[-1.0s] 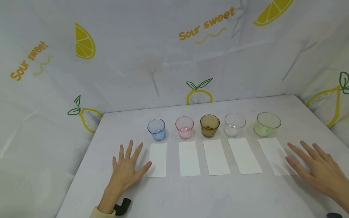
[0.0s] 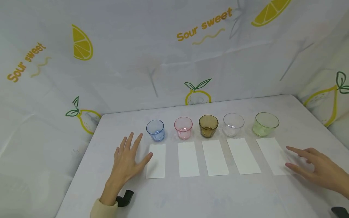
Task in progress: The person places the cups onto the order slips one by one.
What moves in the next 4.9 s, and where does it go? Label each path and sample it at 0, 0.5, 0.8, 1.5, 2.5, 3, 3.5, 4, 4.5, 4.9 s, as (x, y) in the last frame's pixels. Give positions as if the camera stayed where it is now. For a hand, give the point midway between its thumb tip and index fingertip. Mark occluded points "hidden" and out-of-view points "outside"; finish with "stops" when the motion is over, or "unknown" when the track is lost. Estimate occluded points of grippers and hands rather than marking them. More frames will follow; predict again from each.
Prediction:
left hand: (150, 145) (162, 129) (174, 120) (211, 108) (264, 116) (275, 119) (274, 121) (273, 126) (275, 122) (274, 121)
right hand: (294, 157) (288, 157) (286, 158) stops

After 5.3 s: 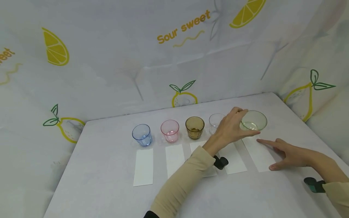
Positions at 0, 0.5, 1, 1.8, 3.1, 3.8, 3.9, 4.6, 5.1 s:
green glass cup: (252, 122) (259, 130) (265, 137) (266, 146) stops
left hand: (259, 122) (266, 129) (271, 137) (273, 148) (274, 147) (270, 136) (268, 133) (242, 115) (230, 113)
right hand: (268, 154) (270, 152) (274, 150) (275, 153) (270, 151) (273, 151) (275, 150) (283, 140) (267, 140)

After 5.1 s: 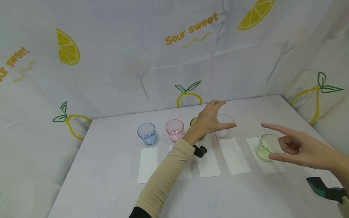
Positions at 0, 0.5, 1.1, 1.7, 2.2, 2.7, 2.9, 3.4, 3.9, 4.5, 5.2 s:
clear glass cup: (224, 125) (224, 125) (224, 125) (224, 124) (225, 123) (226, 121) (227, 121) (228, 123) (233, 128) (237, 136) (237, 141)
left hand: (236, 113) (231, 117) (231, 121) (231, 122) (231, 123) (233, 121) (234, 121) (236, 123) (242, 128) (246, 135) (246, 141)
right hand: (273, 142) (253, 147) (240, 156) (240, 157) (240, 158) (240, 158) (240, 158) (240, 158) (240, 157) (241, 160) (241, 161)

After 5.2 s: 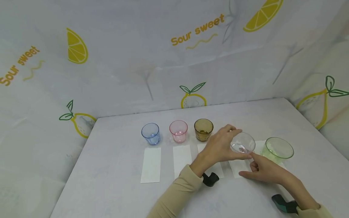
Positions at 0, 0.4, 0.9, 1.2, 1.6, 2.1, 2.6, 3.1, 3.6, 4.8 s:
left hand: (251, 144) (252, 146) (250, 148) (250, 148) (250, 149) (250, 150) (249, 149) (249, 149) (242, 142) (214, 123)
right hand: (245, 165) (246, 166) (245, 162) (245, 162) (245, 162) (245, 162) (245, 162) (246, 162) (249, 159) (232, 148)

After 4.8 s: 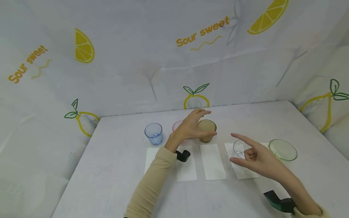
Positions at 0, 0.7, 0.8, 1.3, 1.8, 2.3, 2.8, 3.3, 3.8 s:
right hand: (236, 149) (220, 157) (220, 158) (219, 162) (221, 165) stops

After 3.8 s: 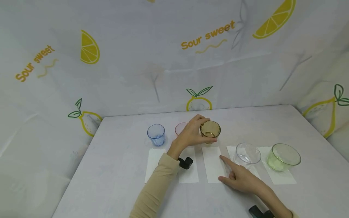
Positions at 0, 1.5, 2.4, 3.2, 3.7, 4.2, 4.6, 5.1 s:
amber glass cup: (210, 131) (215, 145) (214, 150) (215, 154) stops
left hand: (218, 131) (223, 145) (222, 152) (222, 156) (223, 156) (223, 156) (223, 156) (223, 151)

